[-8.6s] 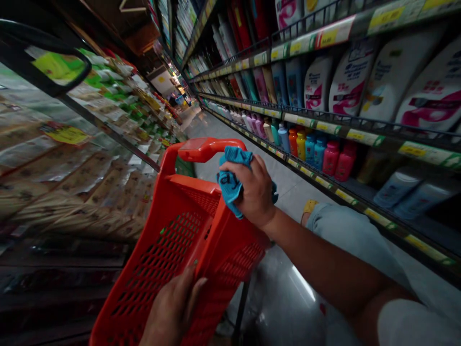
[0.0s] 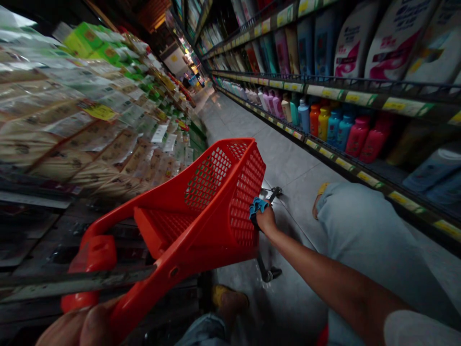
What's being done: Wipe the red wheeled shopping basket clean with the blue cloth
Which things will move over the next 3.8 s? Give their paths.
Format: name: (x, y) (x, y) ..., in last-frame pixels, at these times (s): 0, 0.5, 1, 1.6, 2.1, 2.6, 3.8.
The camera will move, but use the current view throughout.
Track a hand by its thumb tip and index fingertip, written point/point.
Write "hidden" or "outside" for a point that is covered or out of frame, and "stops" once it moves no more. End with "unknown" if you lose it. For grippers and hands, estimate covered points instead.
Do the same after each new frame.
red wheeled shopping basket: hidden (204, 201) (196, 201) (199, 208) (197, 211) (200, 211) (197, 216)
blue cloth: (258, 208) (254, 205) (254, 202) (265, 172) (247, 233) (252, 212) (258, 206)
right hand: (257, 206)/(255, 199) (253, 205)/(253, 199) (255, 198)/(256, 191) (266, 173)/(268, 166) (244, 236)/(244, 230) (252, 210)/(254, 203) (266, 195)/(267, 189)

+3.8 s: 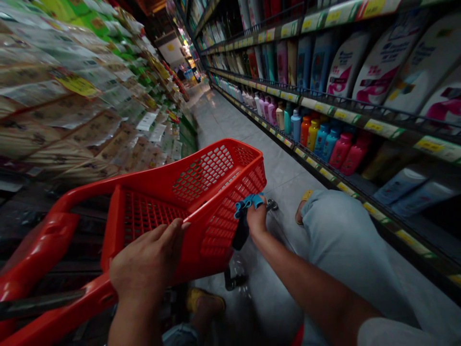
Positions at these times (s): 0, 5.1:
right hand: (256, 197)/(257, 191) (235, 196)/(234, 188)

